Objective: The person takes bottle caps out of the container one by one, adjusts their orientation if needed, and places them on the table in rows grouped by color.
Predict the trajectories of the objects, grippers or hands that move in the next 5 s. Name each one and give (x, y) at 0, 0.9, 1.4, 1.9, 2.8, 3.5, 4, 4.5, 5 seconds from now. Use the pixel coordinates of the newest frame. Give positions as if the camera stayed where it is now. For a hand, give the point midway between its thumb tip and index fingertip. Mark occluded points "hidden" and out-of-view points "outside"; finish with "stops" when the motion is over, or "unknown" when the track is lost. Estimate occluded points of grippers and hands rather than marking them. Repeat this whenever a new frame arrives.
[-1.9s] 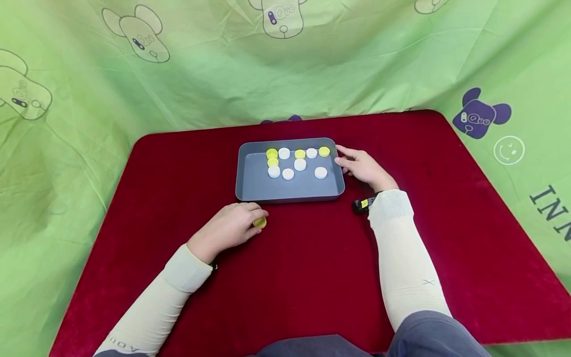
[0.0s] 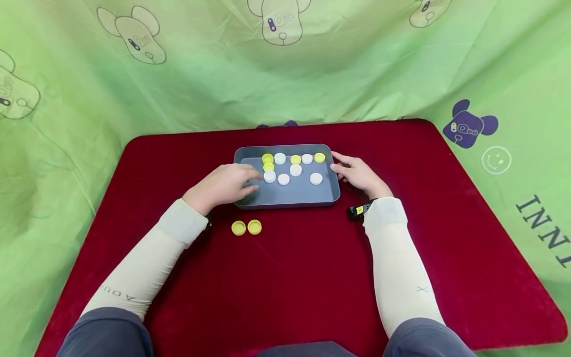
yellow bottle cap: (268, 159) (268, 159) (268, 161) (269, 161) (268, 161) (264, 163) (261, 164) (258, 165) (254, 166)
left hand: (263, 185) (268, 168) (271, 163) (273, 161) (276, 160) (273, 163) (268, 165) stops

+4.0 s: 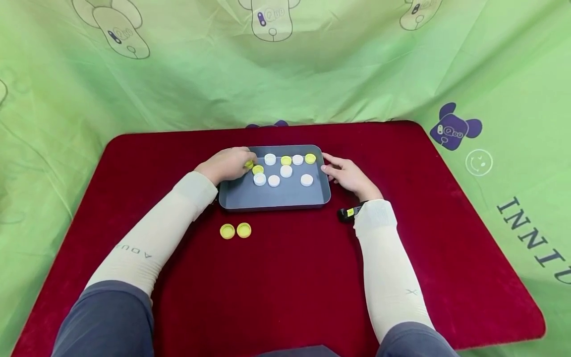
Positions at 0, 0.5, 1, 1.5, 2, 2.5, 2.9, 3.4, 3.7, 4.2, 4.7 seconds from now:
yellow bottle cap: (250, 164) (247, 165) (243, 166) (245, 166) (245, 167) (247, 168) (248, 170) (250, 180) (249, 183) (250, 186) (253, 193)
left hand: (258, 165) (255, 167) (254, 167) (255, 167) (255, 168) (258, 170) (260, 173) (260, 182) (260, 184) (261, 188) (263, 194)

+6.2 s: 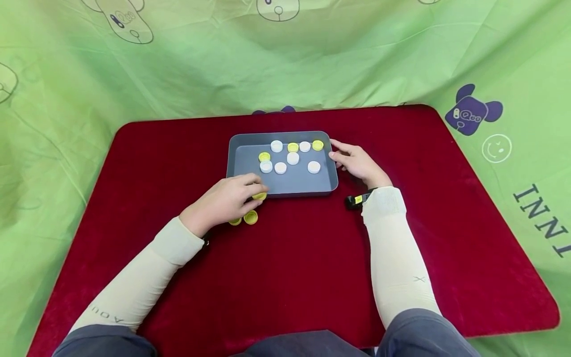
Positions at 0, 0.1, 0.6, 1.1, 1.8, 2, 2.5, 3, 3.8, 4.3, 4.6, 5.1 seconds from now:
yellow bottle cap: (260, 195) (260, 197) (259, 204) (262, 209) (265, 212) (266, 213) stops
left hand: (269, 197) (269, 199) (270, 205) (273, 211) (275, 214) (276, 215) stops

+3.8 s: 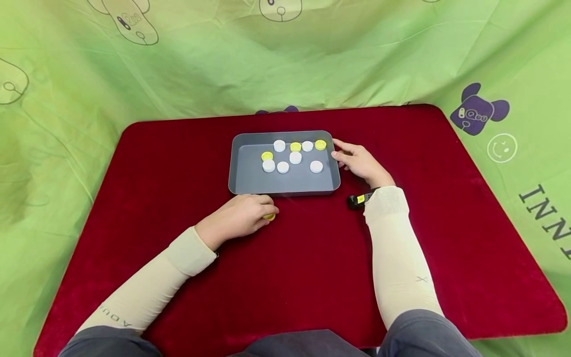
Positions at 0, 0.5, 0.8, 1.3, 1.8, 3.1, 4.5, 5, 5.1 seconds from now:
left hand: (277, 218) (278, 218) (279, 217) (277, 219) (275, 215) (272, 188) (272, 170) (271, 164) (271, 164)

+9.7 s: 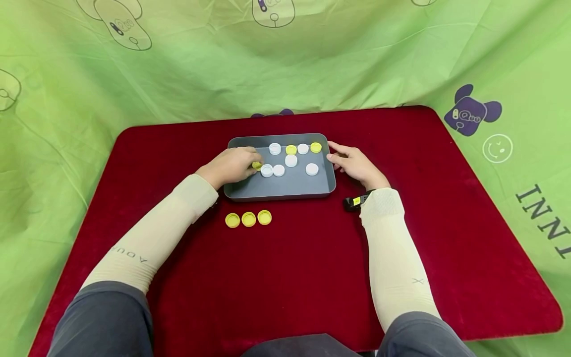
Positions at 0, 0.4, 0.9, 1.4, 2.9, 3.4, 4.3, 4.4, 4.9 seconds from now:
yellow bottle cap: (256, 165) (256, 166) (253, 166) (251, 168) (256, 180) (259, 187) (264, 198) (265, 199) (270, 203)
left hand: (264, 169) (266, 169) (262, 170) (261, 170) (263, 182) (267, 188) (271, 199) (272, 200) (277, 204)

